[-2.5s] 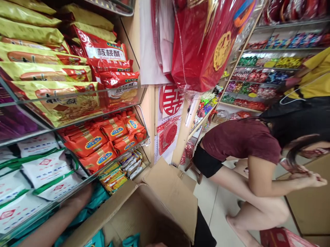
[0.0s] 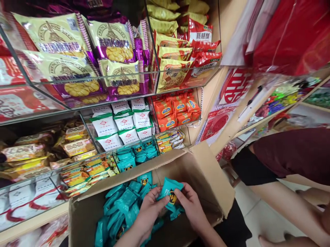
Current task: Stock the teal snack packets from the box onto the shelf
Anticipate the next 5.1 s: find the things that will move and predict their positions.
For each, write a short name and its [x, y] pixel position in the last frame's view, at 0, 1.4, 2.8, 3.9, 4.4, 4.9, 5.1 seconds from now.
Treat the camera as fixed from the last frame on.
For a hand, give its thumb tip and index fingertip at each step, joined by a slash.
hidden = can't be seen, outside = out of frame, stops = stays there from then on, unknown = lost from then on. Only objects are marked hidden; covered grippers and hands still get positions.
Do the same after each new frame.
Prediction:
teal snack packet: [171, 193] hidden [155, 153] hidden hidden hidden hidden
right hand: [177, 190]/[176, 190] [179, 201]/[179, 206] [177, 200]/[177, 205] [179, 199]/[179, 204] stops

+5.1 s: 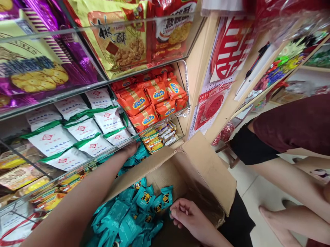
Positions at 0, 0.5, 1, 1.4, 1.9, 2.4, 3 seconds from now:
teal snack packet: hidden [163, 205] [155, 222] [147, 228] outside [141, 230] [137, 206]
left hand: [142, 145]/[142, 137] [129, 221]/[140, 202] outside/[145, 237] [139, 216]/[145, 224] [149, 242]/[152, 214] [137, 236]/[134, 207] [137, 213]/[141, 187]
right hand: [171, 211]/[173, 217] [164, 214]/[161, 205] [163, 215]/[164, 206] [151, 210]/[160, 223] [151, 219]/[164, 231] [149, 246]/[152, 237] [170, 215]/[169, 207]

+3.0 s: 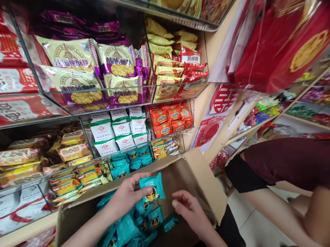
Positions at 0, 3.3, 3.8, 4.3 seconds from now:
left hand: [154, 191]/[154, 178] [146, 171]/[147, 160] [132, 235]/[137, 221] [134, 232]/[133, 231]
right hand: [174, 204]/[172, 201] [172, 202]/[173, 209] [171, 209]/[173, 214] [167, 212]/[170, 216]

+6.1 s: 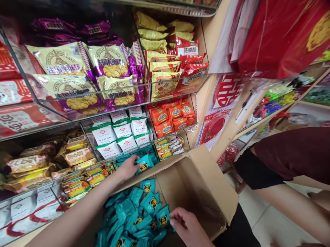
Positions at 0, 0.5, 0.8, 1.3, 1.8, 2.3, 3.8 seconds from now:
teal snack packet: [144, 164] [149, 155] [150, 154] [150, 154] [148, 155] [148, 155] hidden
left hand: [143, 159]/[141, 158] [149, 153]/[149, 146] [148, 153]/[151, 144] [147, 156]/[148, 147] [129, 222]/[144, 201] [127, 205]/[129, 200] [145, 159]/[145, 155]
right hand: [172, 219]/[170, 222] [175, 215]/[173, 217] [174, 215]/[173, 216] [173, 216]/[173, 217] [171, 221]/[173, 224] [170, 219]/[172, 224] [163, 233]/[161, 230]

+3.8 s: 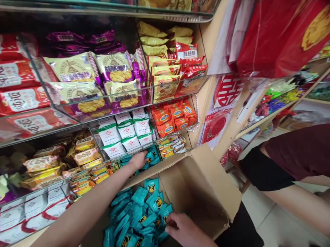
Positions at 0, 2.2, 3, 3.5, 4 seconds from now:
teal snack packet: hidden [166, 218] [169, 199] [147, 158] [154, 157]
left hand: [149, 159]/[148, 155] [158, 207]/[161, 197] [160, 194]/[159, 190] [142, 164]/[143, 159] [155, 157]/[153, 155]
right hand: [168, 230]/[166, 227] [171, 217]/[170, 206] [180, 191]/[178, 200] unknown

